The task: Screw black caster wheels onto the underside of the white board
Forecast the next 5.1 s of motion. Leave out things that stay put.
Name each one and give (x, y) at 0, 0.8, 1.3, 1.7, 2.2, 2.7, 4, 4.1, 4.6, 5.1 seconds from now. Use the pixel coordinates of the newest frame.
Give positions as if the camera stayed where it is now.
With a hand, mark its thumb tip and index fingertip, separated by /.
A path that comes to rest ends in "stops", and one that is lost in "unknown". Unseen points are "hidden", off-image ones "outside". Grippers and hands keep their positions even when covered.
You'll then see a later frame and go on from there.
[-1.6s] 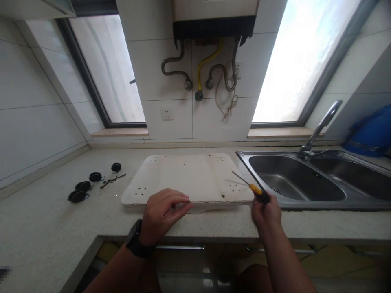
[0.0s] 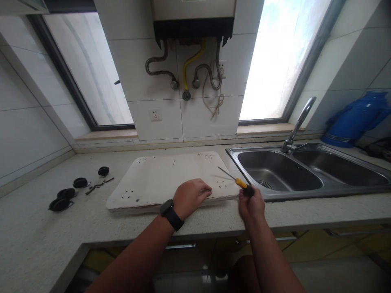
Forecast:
yellow and black screwdriver: (240, 183) (241, 179) (245, 176) (236, 174) (209, 169) (208, 167) (212, 165) stops
left hand: (211, 192)/(212, 193) (198, 225)/(203, 226) (185, 218)/(180, 197) (185, 219)/(181, 197) (185, 220)/(181, 197) (184, 220)/(180, 196) (199, 196)/(196, 182) (199, 196)/(196, 182) unknown
right hand: (251, 184)/(252, 186) (253, 182)/(255, 184) (259, 163)/(267, 159) (243, 162)/(252, 155) (210, 160)/(203, 143) (209, 155)/(204, 133) (209, 152)/(209, 136) (213, 152)/(206, 135) (209, 153)/(208, 141) (209, 155)/(208, 140)

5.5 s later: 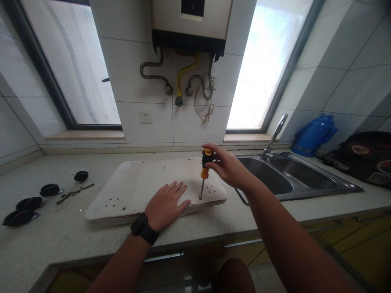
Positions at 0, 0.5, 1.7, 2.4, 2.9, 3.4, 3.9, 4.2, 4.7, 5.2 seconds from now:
yellow and black screwdriver: (205, 173) (203, 173) (201, 170) (200, 172) (199, 173) (200, 173) (204, 171) (204, 171) (197, 175) (182, 183)
small metal screw: (200, 198) (200, 197) (200, 197) (200, 198) (199, 197) (200, 197) (200, 197) (200, 198) (195, 200) (184, 208)
left hand: (190, 201)/(188, 187) (190, 201)/(188, 187) (190, 201)/(188, 187) (189, 201)/(187, 187) (189, 201)/(187, 187) (190, 201)/(187, 187) (189, 202)/(187, 187) (189, 201)/(187, 187) (184, 204)/(183, 188) (170, 221)/(173, 193)
right hand: (207, 164)/(201, 147) (206, 162)/(197, 146) (203, 161)/(196, 144) (200, 164)/(196, 147) (200, 166)/(193, 147) (203, 164)/(196, 148) (205, 161)/(203, 143) (205, 161)/(201, 146) (197, 166)/(196, 148) (180, 173)/(182, 154)

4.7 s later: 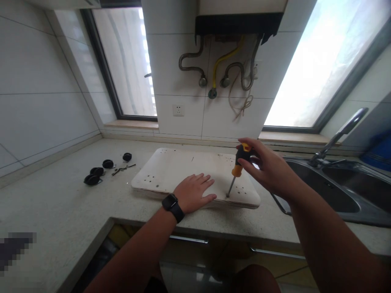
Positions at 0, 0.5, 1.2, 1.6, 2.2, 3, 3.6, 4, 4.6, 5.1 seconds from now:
yellow and black screwdriver: (237, 169) (221, 175) (209, 180) (214, 179) (212, 184) (217, 181) (215, 181) (215, 181) (212, 181) (209, 187)
small metal screw: (227, 195) (209, 205) (196, 211) (201, 211) (204, 216) (207, 213) (207, 213) (207, 215) (206, 215) (206, 218)
left hand: (217, 197)/(215, 181) (203, 210)/(205, 184) (194, 213)/(199, 186) (196, 213)/(200, 185) stops
right hand: (239, 160)/(237, 141) (220, 165)/(223, 146) (212, 172)/(208, 147) (214, 170)/(213, 143) (214, 173)/(204, 143) (210, 167)/(216, 150) (208, 167)/(213, 148) (209, 169)/(210, 147) (213, 176)/(207, 146) (214, 171)/(201, 148)

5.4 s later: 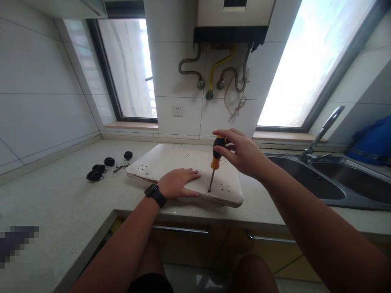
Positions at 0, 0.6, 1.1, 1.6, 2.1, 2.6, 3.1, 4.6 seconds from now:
right hand: (215, 148)/(211, 134) (217, 147)/(212, 130) (211, 150)/(212, 139) (211, 150)/(210, 137) (211, 152)/(213, 136) (211, 148)/(213, 140) (212, 156)/(213, 145) (216, 158)/(217, 148)

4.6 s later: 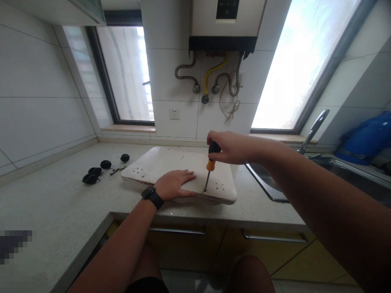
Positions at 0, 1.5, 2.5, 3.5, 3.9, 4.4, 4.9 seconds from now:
yellow and black screwdriver: (211, 164) (212, 163) (209, 161) (183, 156) (173, 160) (158, 158) (158, 157)
white board: (180, 172) (180, 172) (180, 172) (188, 172) (187, 169) (182, 170) (181, 170)
small metal screw: hidden hidden hidden (162, 186) (161, 185) (153, 183) (150, 185)
left hand: (196, 196)/(197, 176) (196, 195)/(196, 176) (197, 195)/(196, 176) (224, 191)/(222, 179) (165, 209)/(173, 203) (135, 187)/(147, 190) (135, 189)/(147, 190)
right hand: (209, 158)/(210, 149) (208, 154)/(215, 147) (203, 152)/(210, 144) (184, 142)/(190, 133) (173, 149)/(175, 140) (156, 146)/(152, 132) (156, 148)/(154, 134)

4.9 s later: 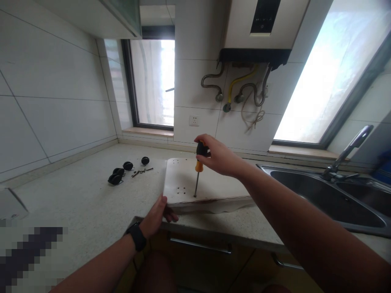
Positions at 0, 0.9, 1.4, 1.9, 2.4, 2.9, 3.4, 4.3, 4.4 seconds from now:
yellow and black screwdriver: (199, 166) (204, 168) (199, 169) (201, 169) (205, 169) (208, 170) (204, 168) stops
right hand: (198, 156)/(194, 142) (198, 157)/(206, 150) (190, 157)/(204, 154) (198, 157)/(192, 144) (201, 151)/(202, 143) (203, 153)/(207, 146) (202, 154)/(204, 149) (197, 154)/(199, 148) (201, 157)/(194, 143)

